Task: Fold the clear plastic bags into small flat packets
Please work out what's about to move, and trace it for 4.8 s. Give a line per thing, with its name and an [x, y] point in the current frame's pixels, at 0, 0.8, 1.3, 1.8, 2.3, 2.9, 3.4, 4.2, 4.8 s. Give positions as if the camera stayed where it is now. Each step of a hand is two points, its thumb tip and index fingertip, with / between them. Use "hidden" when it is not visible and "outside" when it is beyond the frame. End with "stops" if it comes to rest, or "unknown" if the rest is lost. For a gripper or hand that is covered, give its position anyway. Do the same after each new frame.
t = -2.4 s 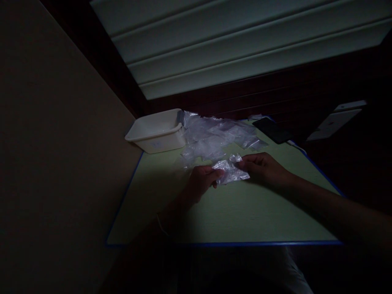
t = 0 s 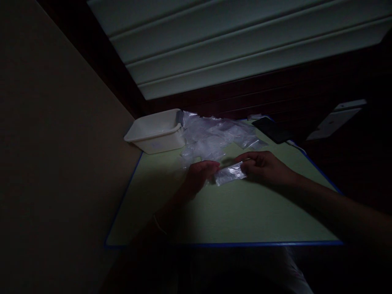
small clear plastic bag: [230, 174] [234, 200] [231, 184] [235, 187] [234, 183] stops
left hand: [216, 167]/[219, 166] [238, 190]/[236, 188] [231, 174]/[229, 175] [231, 175]/[229, 175] [227, 171]/[225, 173] [227, 173]/[226, 173] [229, 173]/[226, 173] [226, 172]/[225, 170] [225, 172]/[225, 170]
right hand: [240, 168]/[235, 163] [241, 188]/[226, 175] [233, 169]/[234, 174] [233, 173]/[233, 175] [231, 172]/[233, 176] [228, 176]/[228, 174] [229, 176]/[233, 177] [231, 171]/[226, 170] [232, 171]/[226, 169]

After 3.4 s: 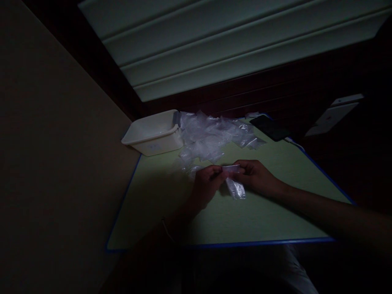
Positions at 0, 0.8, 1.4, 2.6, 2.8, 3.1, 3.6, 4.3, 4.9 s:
small clear plastic bag: [234, 182] [231, 183] [232, 183] [233, 183] [233, 183] [231, 181] [230, 181] [234, 182] [238, 172]
left hand: [228, 172]/[225, 173] [225, 172]/[224, 170] [224, 172]/[224, 170] [226, 172]/[225, 176] [226, 172]/[222, 174] [225, 171]/[219, 170] [223, 170]/[221, 172] [232, 176]/[230, 180] [235, 181]/[236, 182]
right hand: [228, 176]/[232, 177] [230, 171]/[225, 170] [231, 170]/[225, 169] [240, 174]/[231, 174] [241, 174]/[232, 172] [236, 173]/[229, 162] [232, 168]/[231, 174] [232, 169]/[229, 173] [237, 161]/[235, 163]

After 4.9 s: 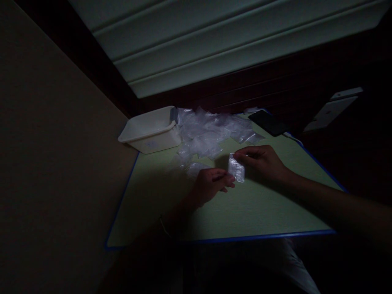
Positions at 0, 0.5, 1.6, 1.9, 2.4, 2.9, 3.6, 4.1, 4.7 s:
small clear plastic bag: [236, 168] [235, 172] [230, 174] [230, 175] [231, 175] [232, 172] [230, 173] stops
left hand: [233, 177]/[234, 178] [235, 179]/[234, 186] [221, 166]/[219, 167] [221, 166]/[220, 166] [220, 166]/[221, 164] [225, 168]/[225, 170] [222, 166]/[222, 170] stops
right hand: [235, 156]/[233, 159] [233, 161]/[231, 164] [230, 166]/[224, 165] [231, 167]/[225, 162] [235, 166]/[227, 167] [239, 171]/[226, 160] [230, 168]/[229, 171] [232, 165]/[233, 175] [231, 163]/[229, 167]

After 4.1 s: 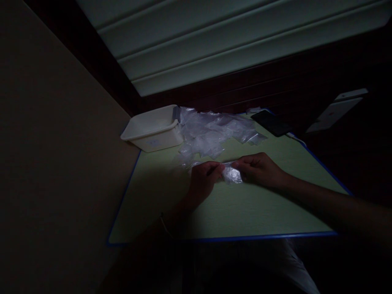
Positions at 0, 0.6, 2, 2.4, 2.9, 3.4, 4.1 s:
left hand: [224, 166]/[224, 169] [224, 166]/[224, 170] [229, 170]/[226, 171] [232, 172]/[227, 169] [234, 172]/[231, 181] [227, 167]/[226, 172] [226, 166]/[225, 165]
right hand: [234, 165]/[235, 174] [234, 162]/[231, 166] [234, 163]/[231, 169] [234, 164]/[230, 169] [235, 161]/[230, 166] [235, 161]/[232, 167] [234, 164]/[227, 164]

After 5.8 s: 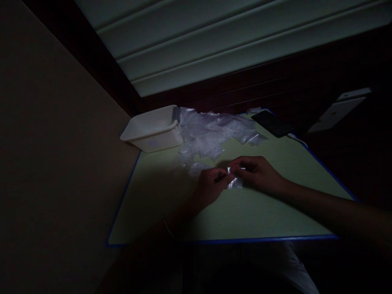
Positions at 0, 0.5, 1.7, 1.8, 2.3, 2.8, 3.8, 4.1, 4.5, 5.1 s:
left hand: [234, 176]/[230, 183] [234, 175]/[232, 181] [231, 173]/[231, 184] [231, 173]/[231, 183] [232, 174]/[231, 180] [234, 178]/[231, 183] [239, 179]/[236, 190] [232, 171]/[232, 173] [228, 171]/[228, 173] [232, 173]/[234, 180]

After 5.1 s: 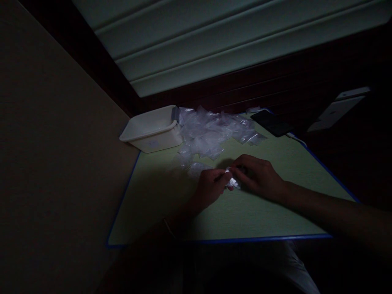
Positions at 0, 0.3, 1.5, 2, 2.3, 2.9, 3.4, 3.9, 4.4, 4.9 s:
small clear plastic bag: [232, 180] [231, 179] [228, 174] [228, 174] [228, 172] [226, 172] [223, 172] [224, 173] [225, 170] [226, 167]
left hand: [232, 173]/[234, 180] [230, 174]/[234, 180] [224, 166]/[227, 176] [224, 167]/[229, 173] [225, 166]/[230, 170] [234, 174]/[236, 173] [232, 174]/[233, 173] [231, 173]/[233, 170] [227, 167]/[230, 169] [225, 167]/[226, 169]

